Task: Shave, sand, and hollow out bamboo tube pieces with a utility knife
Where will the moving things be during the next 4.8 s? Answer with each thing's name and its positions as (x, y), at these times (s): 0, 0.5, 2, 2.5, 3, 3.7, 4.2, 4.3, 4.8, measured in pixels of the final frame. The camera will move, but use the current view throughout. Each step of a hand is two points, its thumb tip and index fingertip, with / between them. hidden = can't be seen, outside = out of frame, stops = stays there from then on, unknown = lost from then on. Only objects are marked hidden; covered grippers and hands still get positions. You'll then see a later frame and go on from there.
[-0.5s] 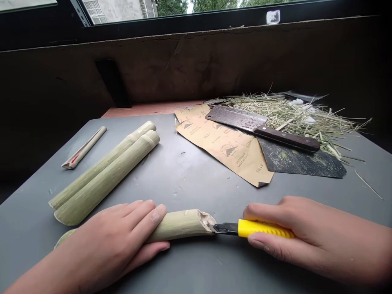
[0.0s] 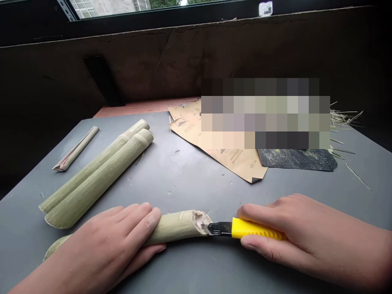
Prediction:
short green bamboo tube with angled cut end: (132, 233) (129, 234) (135, 235) (127, 240) (128, 237) (127, 238) (127, 243) (127, 243) (124, 245)
yellow utility knife: (246, 229) (259, 192) (268, 174) stops
slim silver craft knife: hidden hidden hidden (239, 165) (245, 207) (249, 213) (245, 231) (243, 242) (231, 239)
left hand: (158, 240)/(158, 222) (153, 237)/(156, 218) (154, 244)/(144, 237) (152, 243)/(143, 239) (153, 243)/(145, 232) (153, 247)/(143, 237) (153, 250)/(139, 245) stops
right hand: (239, 238)/(255, 242) (254, 201)/(251, 195) (167, 105)/(169, 99) (236, 170)/(221, 176) (253, 219)/(238, 220) (259, 225)/(264, 234) (256, 242)/(258, 248) (263, 250)/(248, 250) (241, 249)/(226, 240)

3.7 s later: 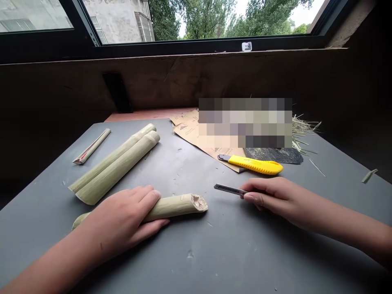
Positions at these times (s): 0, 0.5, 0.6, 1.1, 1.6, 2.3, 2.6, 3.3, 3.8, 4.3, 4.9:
slim silver craft knife: (236, 191) (233, 203) (232, 210) (223, 209) (216, 212) (216, 211) (216, 211) (216, 209) (215, 204) (212, 205) (213, 209)
right hand: (243, 196)/(248, 207) (241, 207)/(243, 215) (245, 212)/(236, 216) (230, 213)/(220, 212) (210, 206)/(229, 219) (207, 210)/(226, 222) (210, 213)/(230, 221) (216, 208)/(226, 223) (214, 204)/(225, 219) (214, 208)/(225, 220) (213, 208)/(224, 220)

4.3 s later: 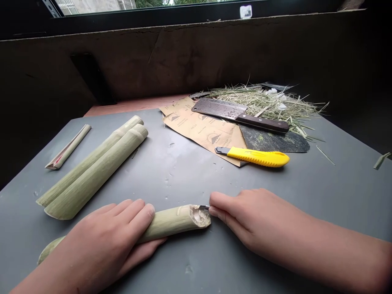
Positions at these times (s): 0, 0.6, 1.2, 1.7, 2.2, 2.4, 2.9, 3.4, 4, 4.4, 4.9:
short green bamboo tube with angled cut end: (126, 232) (132, 228) (158, 185) (168, 185) (169, 187) (168, 187) (169, 190) (172, 190) (168, 189) stops
slim silver craft knife: (211, 208) (213, 213) (245, 172) (241, 178) (241, 182) (241, 182) (244, 189) (244, 195) (235, 192) (230, 193) (235, 198)
left hand: (155, 234)/(147, 229) (158, 233)/(145, 232) (190, 191)/(177, 180) (210, 196)/(189, 181) (209, 197)/(190, 183) (208, 198)/(190, 185) (207, 204)/(190, 189) (205, 210)/(191, 191) (201, 208)/(188, 191) stops
right hand: (214, 213)/(226, 225) (212, 213)/(225, 224) (245, 184)/(238, 187) (242, 177)/(258, 189) (241, 182)/(261, 194) (243, 184)/(263, 196) (244, 191)/(267, 201) (245, 195)/(268, 204) (238, 194)/(259, 202) (234, 196)/(251, 201) (234, 199)/(253, 216)

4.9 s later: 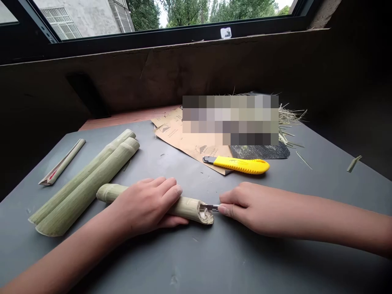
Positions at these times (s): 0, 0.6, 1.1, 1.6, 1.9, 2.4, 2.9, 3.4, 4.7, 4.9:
short green bamboo tube with angled cut end: (155, 201) (154, 204) (158, 207) (158, 210) (159, 211) (159, 214) (156, 214) (146, 206) (151, 215) (151, 216)
slim silver craft knife: (219, 207) (220, 211) (218, 224) (227, 227) (222, 228) (234, 233) (232, 235) (223, 225) (232, 238) (230, 236)
left hand: (188, 220)/(174, 200) (189, 221)/(175, 203) (190, 232)/(178, 208) (194, 234)/(178, 213) (196, 237)/(179, 214) (194, 238)/(179, 216) (190, 237)/(176, 215) (180, 229)/(166, 210) (188, 239)/(175, 219) (190, 242)/(174, 220)
right hand: (216, 208)/(235, 224) (218, 214)/(238, 232) (216, 226)/(241, 241) (224, 234)/(253, 245) (219, 231)/(247, 247) (231, 234)/(252, 253) (233, 238)/(254, 257) (240, 231)/(236, 238) (248, 236)/(231, 232) (250, 235)/(232, 232)

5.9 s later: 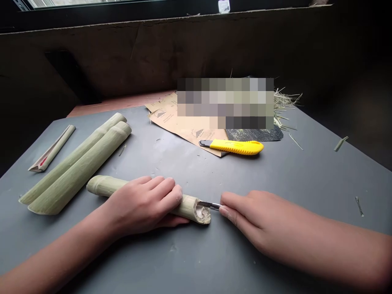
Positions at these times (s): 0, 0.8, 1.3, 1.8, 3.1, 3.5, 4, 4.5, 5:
short green bamboo tube with angled cut end: (149, 197) (141, 195) (147, 193) (148, 193) (147, 195) (142, 189) (139, 186) (141, 184) (140, 183)
yellow utility knife: (232, 146) (232, 146) (232, 146) (232, 146) (243, 139) (239, 173) (246, 178) (248, 178) (249, 178)
slim silver craft knife: (219, 207) (220, 216) (233, 203) (254, 208) (189, 118) stops
left hand: (186, 217)/(172, 198) (186, 212)/(173, 193) (185, 206)/(173, 192) (187, 208)/(172, 192) (184, 208)/(176, 190) (182, 194)/(173, 182) (180, 190)/(172, 178) (182, 190)/(172, 179) (183, 190)/(169, 182)
right hand: (222, 209)/(237, 226) (217, 216)/(236, 231) (229, 202)/(250, 220) (259, 218)/(247, 219) (244, 136)/(241, 146) (250, 194)/(225, 172) (248, 189)/(245, 183) unknown

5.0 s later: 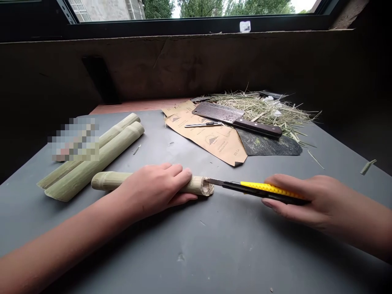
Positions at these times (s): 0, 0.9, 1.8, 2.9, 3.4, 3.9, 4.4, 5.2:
short green bamboo tube with angled cut end: (153, 182) (153, 182) (151, 180) (143, 180) (144, 177) (143, 179) (142, 177) (142, 182)
yellow utility knife: (266, 190) (263, 194) (273, 195) (250, 200) (248, 195) (249, 191) (248, 189) (265, 187)
left hand: (195, 195)/(180, 185) (196, 195)/(182, 182) (191, 191)/(177, 181) (186, 196)/(166, 190) (186, 197)/(165, 191) (186, 196)/(164, 192) (185, 195)/(163, 191) (183, 199)/(164, 194)
right hand: (263, 202)/(272, 203) (261, 207)/(278, 216) (278, 205)/(271, 197) (262, 203)/(254, 202) (265, 194)/(247, 194) (267, 187)/(246, 188) (266, 184)/(247, 187) (259, 190)/(265, 203)

